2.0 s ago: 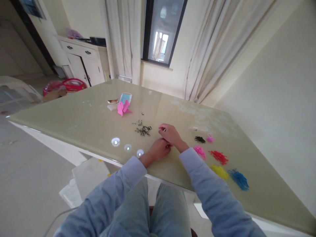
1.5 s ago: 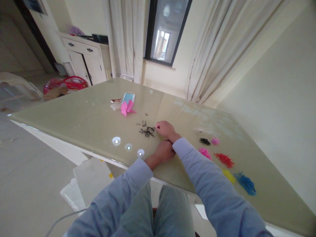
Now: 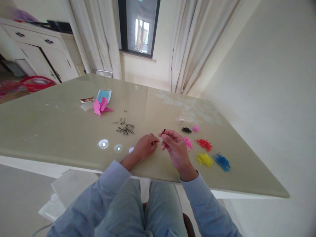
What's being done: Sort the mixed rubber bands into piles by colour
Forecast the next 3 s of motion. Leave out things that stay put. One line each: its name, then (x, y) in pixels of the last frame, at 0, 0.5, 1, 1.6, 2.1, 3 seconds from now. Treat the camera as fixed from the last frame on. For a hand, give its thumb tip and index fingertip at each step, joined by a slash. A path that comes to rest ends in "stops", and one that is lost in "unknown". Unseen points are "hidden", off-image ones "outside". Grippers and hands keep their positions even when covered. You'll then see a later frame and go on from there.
black rubber band: (163, 132) (183, 137) (198, 127) hidden hidden hidden
left hand: (157, 143)/(159, 146) (156, 143)/(160, 144) (156, 143)/(159, 143) (156, 142)/(159, 143) (149, 138)/(152, 138) (122, 128)/(121, 131)
right hand: (163, 135)/(163, 133) (184, 141)/(183, 139) (196, 129)/(197, 129) (188, 132)/(187, 133) (159, 141)/(156, 142) (159, 143)/(156, 144)

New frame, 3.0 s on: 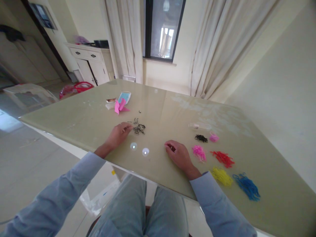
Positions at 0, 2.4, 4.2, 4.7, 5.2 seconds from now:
black rubber band: hidden hidden hidden (145, 129) (162, 124)
left hand: (133, 127)/(133, 129) (197, 134)/(198, 137) unknown

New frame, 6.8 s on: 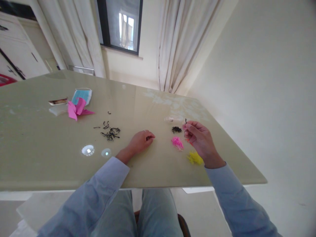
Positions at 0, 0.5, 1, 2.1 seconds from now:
black rubber band: (186, 121) (182, 129) hidden hidden
left hand: (152, 138)/(155, 139) (151, 138)/(154, 139) (151, 138)/(155, 138) (90, 128)/(94, 128)
right hand: (186, 126)/(186, 124) (184, 130)/(184, 131) (169, 133)/(168, 135) (147, 142)/(145, 144)

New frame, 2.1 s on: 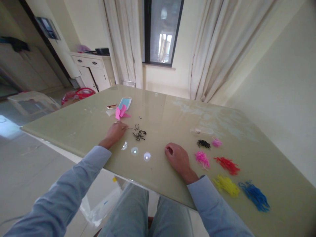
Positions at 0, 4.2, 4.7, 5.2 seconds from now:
black rubber band: (130, 128) (201, 148) hidden hidden
left hand: (126, 127)/(129, 128) (197, 145)/(197, 148) (197, 140)/(195, 142) (197, 136)/(198, 137)

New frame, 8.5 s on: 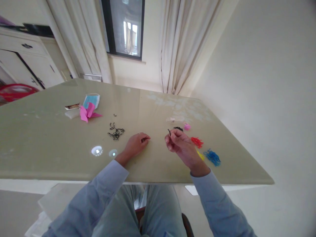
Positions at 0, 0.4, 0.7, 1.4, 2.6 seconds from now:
black rubber band: (169, 132) (185, 127) (183, 128) hidden hidden
left hand: (147, 139)/(150, 140) (146, 139)/(150, 139) (146, 139)/(150, 140) (145, 135)/(148, 135) (113, 114)/(115, 116)
right hand: (171, 134)/(172, 138) (187, 129)/(186, 132) (185, 129)/(183, 131) (147, 138)/(146, 139) (148, 136)/(146, 137)

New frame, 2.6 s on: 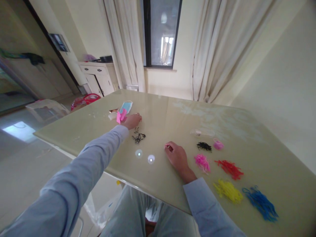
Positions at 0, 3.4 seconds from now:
left hand: (140, 120)/(141, 122) (191, 140)/(193, 140)

